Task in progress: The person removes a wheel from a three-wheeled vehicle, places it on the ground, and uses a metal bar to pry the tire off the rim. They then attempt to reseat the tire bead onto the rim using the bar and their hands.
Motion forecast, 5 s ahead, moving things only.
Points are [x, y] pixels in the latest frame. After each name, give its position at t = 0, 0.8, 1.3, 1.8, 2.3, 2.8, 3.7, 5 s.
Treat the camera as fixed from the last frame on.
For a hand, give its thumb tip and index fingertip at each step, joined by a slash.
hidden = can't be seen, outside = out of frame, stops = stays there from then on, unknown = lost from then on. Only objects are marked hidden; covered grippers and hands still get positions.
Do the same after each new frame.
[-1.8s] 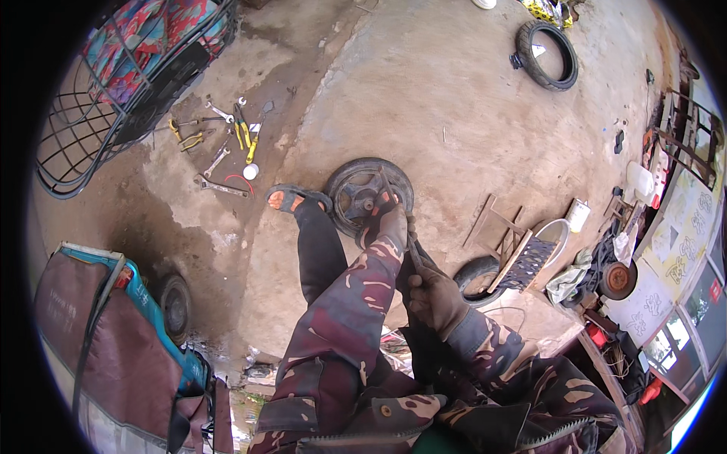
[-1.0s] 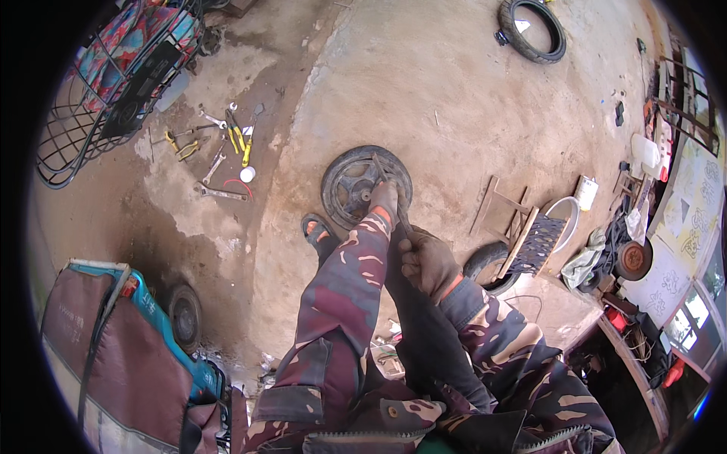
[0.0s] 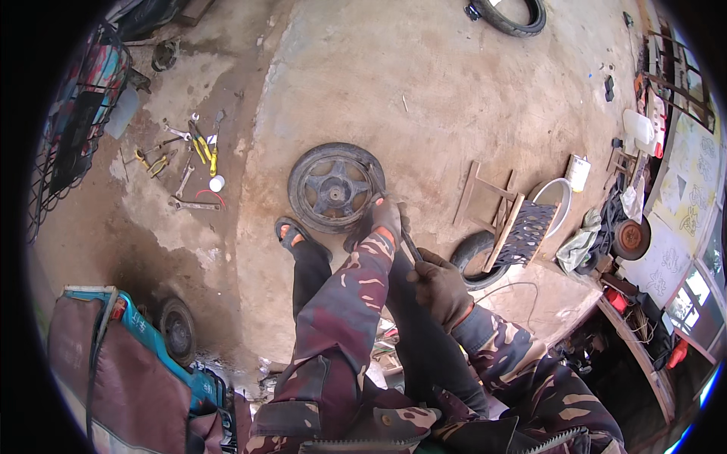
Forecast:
long metal pry bar: [399, 227] [354, 275] [351, 275] [393, 260] [443, 242] [453, 238] [444, 235] [347, 261]
left hand: [390, 198]/[403, 206] [349, 256]/[362, 263] [351, 254]/[362, 266] [399, 239]/[405, 250] [297, 200]/[280, 197] [308, 203]/[300, 198] [377, 233]/[372, 219] [328, 237]/[348, 234]
right hand: [420, 269]/[413, 261] [376, 318]/[368, 310] [370, 326]/[364, 314] [405, 338]/[399, 325] [480, 295]/[474, 286] [501, 274]/[490, 272] [487, 263]/[482, 260] [374, 304]/[372, 286]

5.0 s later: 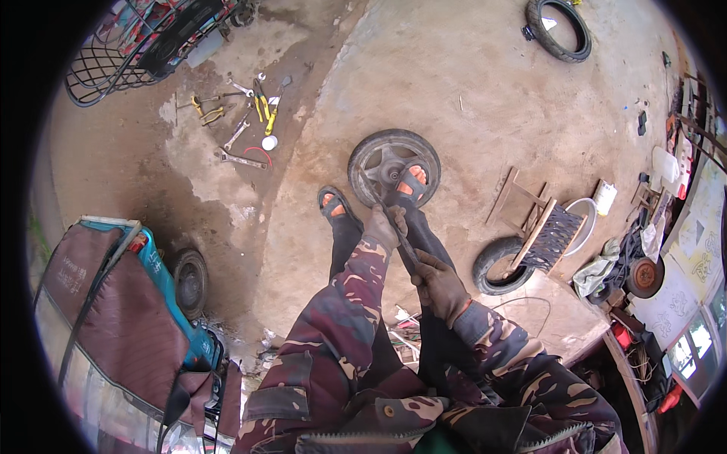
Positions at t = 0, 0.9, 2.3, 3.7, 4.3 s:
long metal pry bar: [393, 227] [385, 210] [371, 200] [455, 207] [469, 210]
left hand: [376, 206]/[397, 205] [371, 194]/[384, 197] [363, 183]/[377, 188] [441, 177]/[453, 188] [450, 191]/[463, 197]
right hand: [416, 266]/[415, 252] [406, 244]/[401, 236] [375, 226]/[375, 217] [466, 235]/[459, 228] [504, 267]/[497, 246]

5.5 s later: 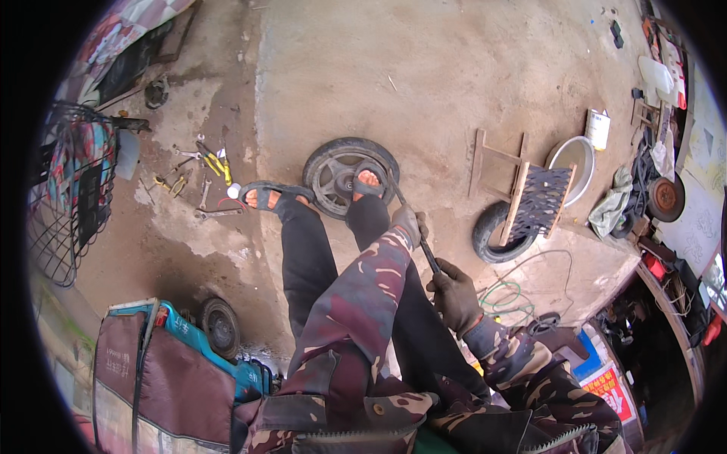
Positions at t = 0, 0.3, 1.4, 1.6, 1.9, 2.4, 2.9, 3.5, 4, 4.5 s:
long metal pry bar: [415, 226] [401, 262] [329, 280] [291, 267] [250, 284] [256, 289] [278, 261] [249, 264] stops
left hand: [404, 204]/[421, 212] [384, 226]/[404, 234] [329, 253]/[341, 261] [290, 266]/[296, 272] [263, 300]/[268, 304] [280, 320]/[283, 321] [288, 296]/[288, 296] [300, 318]/[298, 313] [307, 344]/[308, 341] [284, 329]/[284, 328]
right hand: [437, 275]/[436, 261] [429, 323]/[427, 297] [329, 334]/[335, 315] [306, 350]/[310, 333] [297, 319]/[298, 303] [381, 216]/[386, 206] [385, 228]/[391, 218] [316, 264]/[320, 251] [372, 257]/[374, 248] [448, 272]/[446, 265]

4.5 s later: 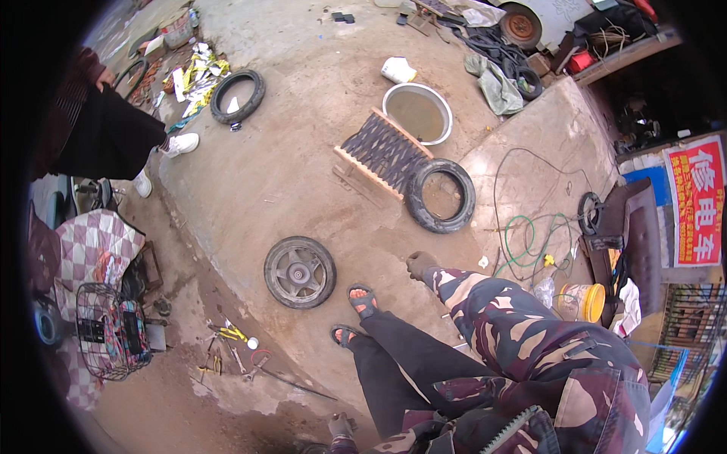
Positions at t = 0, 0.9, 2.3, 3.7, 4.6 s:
left hand: [344, 415]/[346, 415] [289, 398]/[291, 403] [300, 363]/[295, 368] [345, 244]/[336, 248] [373, 235]/[361, 233]
right hand: [409, 262]/[408, 261] [482, 351]/[475, 357] [496, 377]/[489, 382] [498, 361]/[488, 365] [454, 413]/[447, 413]

